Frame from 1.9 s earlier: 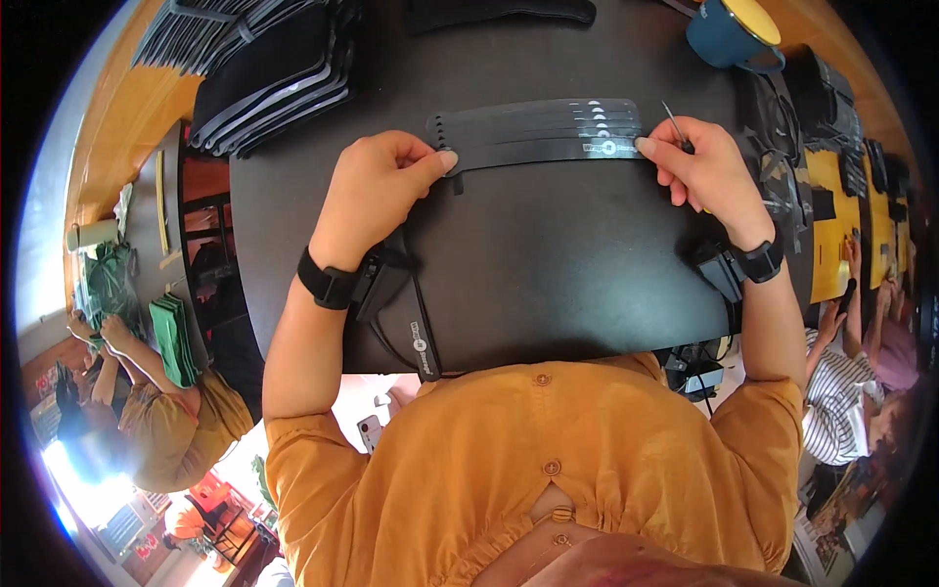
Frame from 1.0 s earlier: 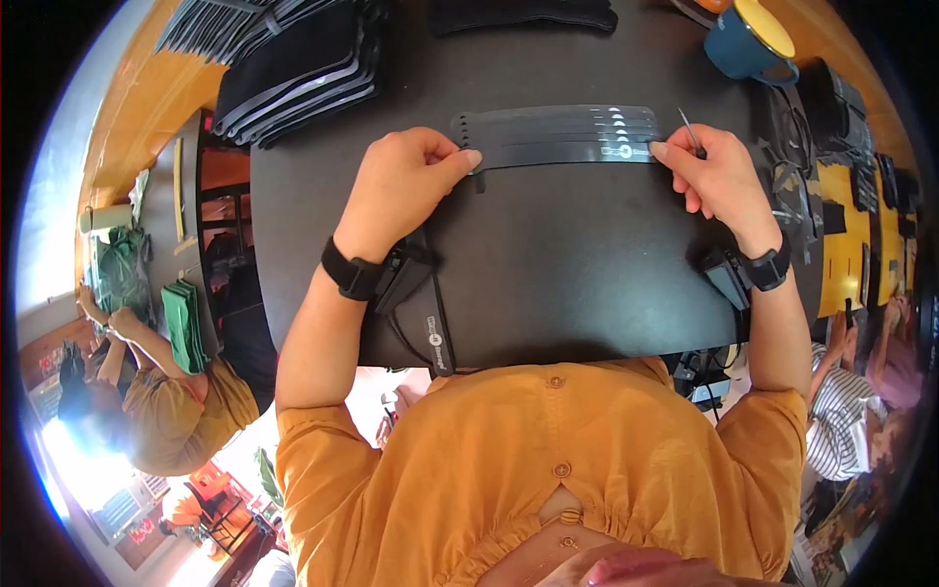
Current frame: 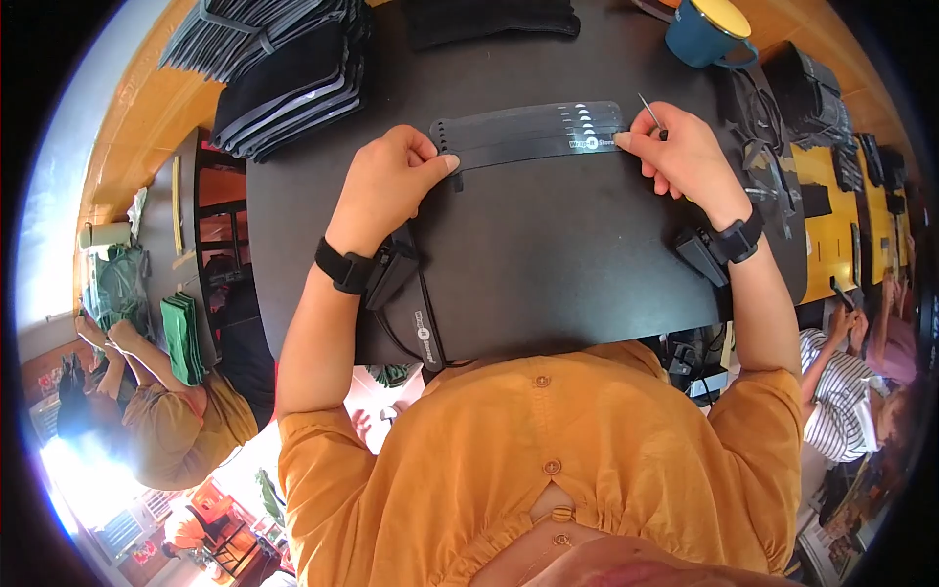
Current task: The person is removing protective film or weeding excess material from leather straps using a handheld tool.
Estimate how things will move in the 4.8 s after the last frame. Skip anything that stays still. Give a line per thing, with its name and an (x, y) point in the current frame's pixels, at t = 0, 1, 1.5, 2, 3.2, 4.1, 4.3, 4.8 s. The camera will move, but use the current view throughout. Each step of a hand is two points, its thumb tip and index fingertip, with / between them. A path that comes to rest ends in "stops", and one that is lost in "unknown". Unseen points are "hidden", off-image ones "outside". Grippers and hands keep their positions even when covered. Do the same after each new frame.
yellow-handled screwdriver: (662, 132) (676, 580) outside (641, 574) (511, 298) (553, 275) (518, 289) (500, 297)
black logo strap (layered): (421, 311) (419, 285) (373, 270) (385, 246) (391, 249) (385, 254) (388, 252) (378, 255)
left hand: (452, 160)/(430, 165) (443, 280)/(407, 290) (395, 248)/(399, 257) (384, 238)/(422, 210) (423, 258)/(453, 223) (410, 258)/(438, 223) stops
right hand: (623, 140)/(638, 144) outside outside outside (511, 313)/(499, 290) (550, 249)/(515, 205) (518, 295)/(501, 253) (500, 309)/(486, 281)

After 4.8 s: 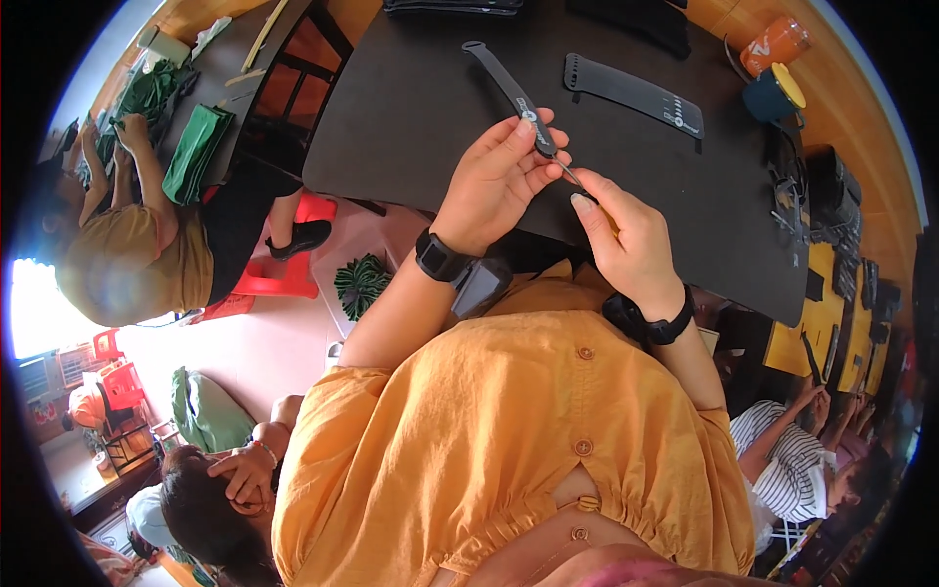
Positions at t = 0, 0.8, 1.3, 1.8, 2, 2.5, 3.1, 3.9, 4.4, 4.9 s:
black logo strap (layered): (515, 94) (510, 93) (502, 91) (492, 100) (502, 94) (506, 95) (504, 100) (511, 104) stops
left hand: (518, 120)/(549, 114) (515, 121)/(545, 113) (524, 124)/(544, 119) (524, 129)/(540, 122) (523, 125)/(543, 121) (528, 124)/(546, 123) (528, 137)/(544, 132) (538, 139)/(553, 138) unknown

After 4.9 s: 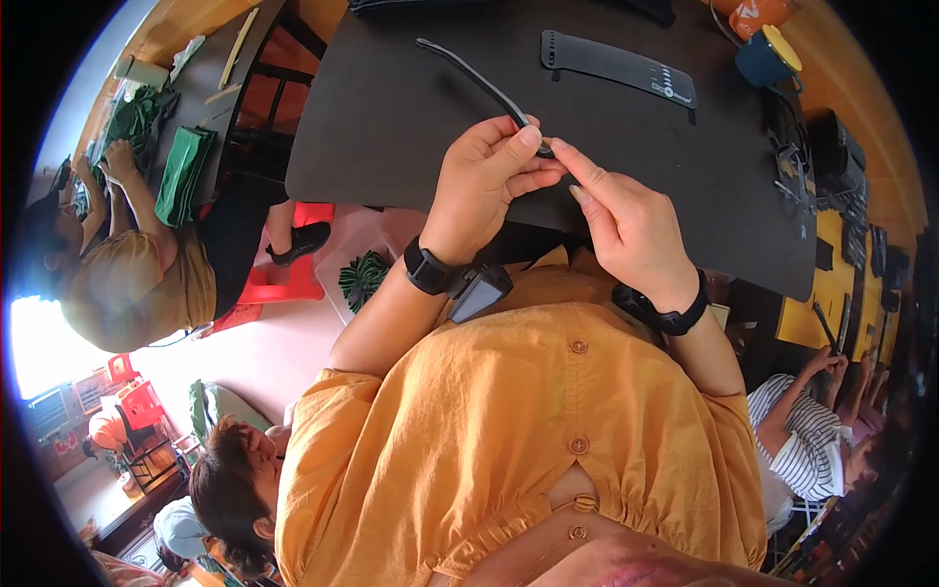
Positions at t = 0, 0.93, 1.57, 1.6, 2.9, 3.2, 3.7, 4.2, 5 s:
yellow-handled screwdriver: (571, 182) (571, 180) (559, 175) (558, 174) (554, 193) (567, 163) (562, 188) (582, 180) (586, 184)
black logo strap (layered): (491, 90) (490, 90) (480, 85) (480, 85) (506, 115) (518, 124) (484, 131) (477, 154) (468, 163)
left hand: (522, 126)/(538, 123) (521, 125)/(537, 122) (513, 119)/(528, 117) (513, 119)/(528, 117) (519, 167)/(517, 195) (518, 176)/(516, 207) (514, 195)/(500, 218) (537, 201)/(525, 212) (546, 219)/(527, 226)
right hand: (584, 195)/(561, 144) (585, 195)/(562, 146) (563, 188)/(545, 133) (561, 186)/(544, 132) (557, 213)/(530, 163) (576, 183)/(547, 140) (534, 189)/(522, 167) (549, 185)/(536, 180) (547, 182)/(546, 180)

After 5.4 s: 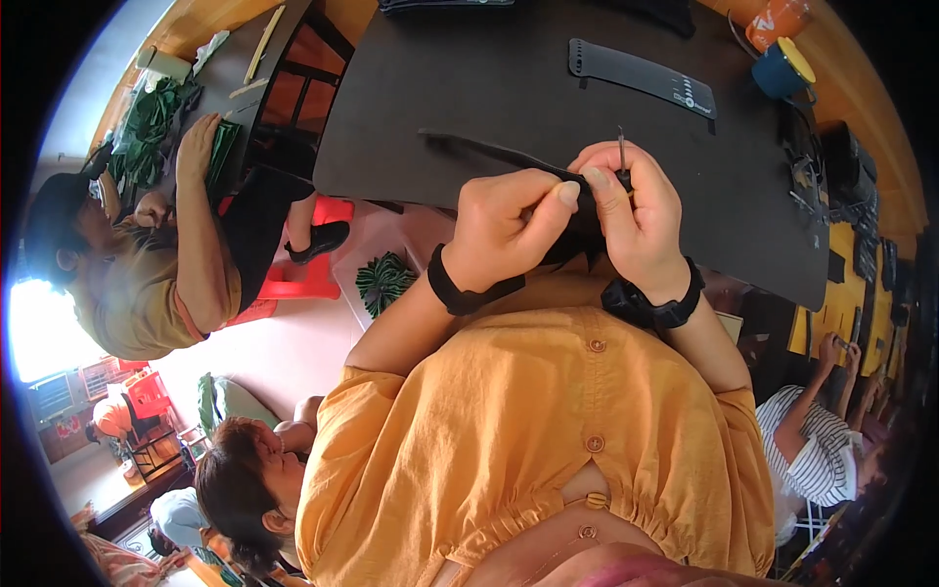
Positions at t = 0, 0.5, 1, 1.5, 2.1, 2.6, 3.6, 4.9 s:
yellow-handled screwdriver: (624, 176) (607, 183) (610, 185) (612, 162) (684, 125) (636, 183) (796, 182) (709, 203)
black logo strap (layered): (506, 154) (536, 141) (536, 130) (542, 132) (595, 159) (565, 147) (539, 129) (587, 147)
black logo strap: hidden hidden hidden (564, 179) (629, 129) (586, 178) (800, 136) (695, 187)
left hand: (580, 204)/(563, 214) (562, 202)/(557, 223) (553, 202)/(560, 223) (561, 192)/(570, 192) (583, 232)/(596, 228) (573, 167)/(589, 158) (503, 114)/(558, 133) (613, 196)/(619, 179)
right hand: (590, 171)/(588, 169) (576, 188)/(577, 185) (572, 189)/(572, 183) (577, 157)/(568, 161) (636, 106)/(636, 124) (588, 174)/(591, 140) (836, 143)/(817, 127) (683, 191)/(673, 179)

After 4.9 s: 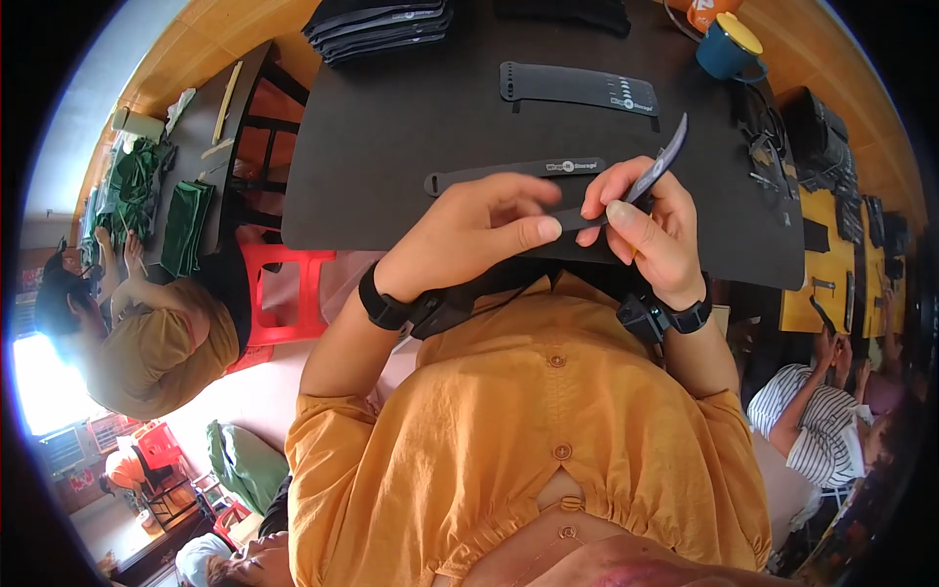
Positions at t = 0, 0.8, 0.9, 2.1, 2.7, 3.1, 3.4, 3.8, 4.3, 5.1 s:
yellow-handled screwdriver: (646, 210) (690, 154) (691, 149) (692, 136) (688, 130) (637, 156) (595, 172) (599, 193) (572, 231) (536, 203)
black logo strap (layered): (514, 170) (514, 170) (514, 170) (514, 170) (514, 170) (521, 174) (512, 182) (486, 157) (439, 142) (460, 145)
black logo strap: (624, 198) (576, 136) (577, 128) (579, 117) (580, 109) stops
left hand: (548, 220)/(558, 200) (513, 129)/(503, 140) (514, 123)/(502, 133) unknown
right hand: (614, 204)/(606, 192) (655, 158)/(652, 153) (656, 148)/(652, 146) (657, 127)/(663, 142) (655, 123)/(664, 135) (640, 162)/(636, 147) (601, 192)/(601, 174) (558, 199)/(567, 194) (529, 203)/(527, 218) (545, 215)/(542, 203)

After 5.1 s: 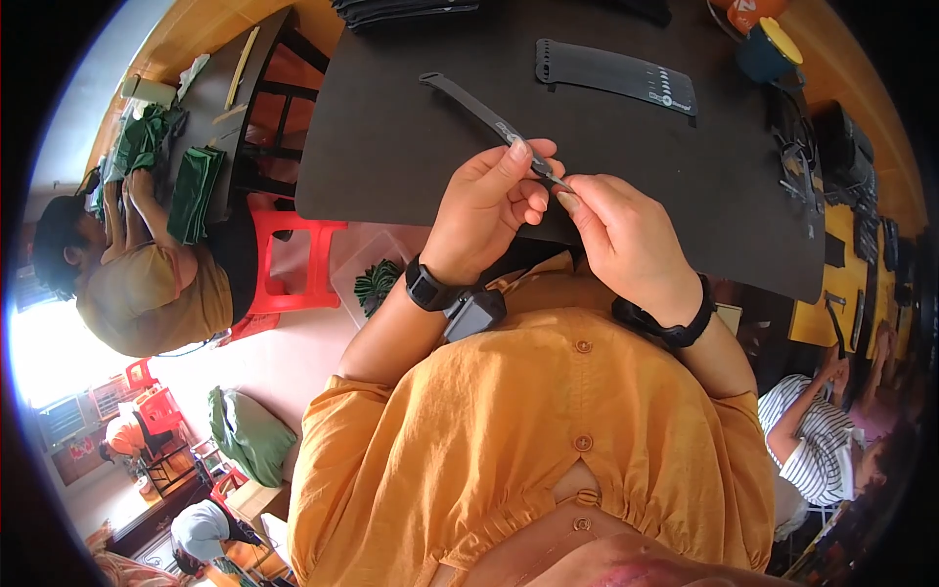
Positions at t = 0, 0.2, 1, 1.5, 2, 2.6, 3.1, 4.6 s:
yellow-handled screwdriver: (566, 188) (564, 188) (556, 190) (557, 184) (573, 189) (573, 185) (561, 201) (571, 245)
black logo strap (layered): (491, 120) (494, 123) (479, 120) (483, 127) (482, 129) (491, 132) (506, 134) (490, 133)
left hand: (510, 139)/(552, 145) (510, 140)/(552, 146) (509, 144)/(543, 149) (510, 145)/(542, 150) (517, 147)/(546, 159) (525, 149)/(546, 181) (543, 189)/(520, 201) (507, 183)/(500, 196)
right hand: (575, 201)/(572, 189) (577, 204)/(573, 192) (565, 207)/(563, 201) (565, 199)/(561, 192) (580, 201)/(562, 152) (582, 198)/(550, 160) (574, 210)/(536, 175) (540, 207)/(508, 178)

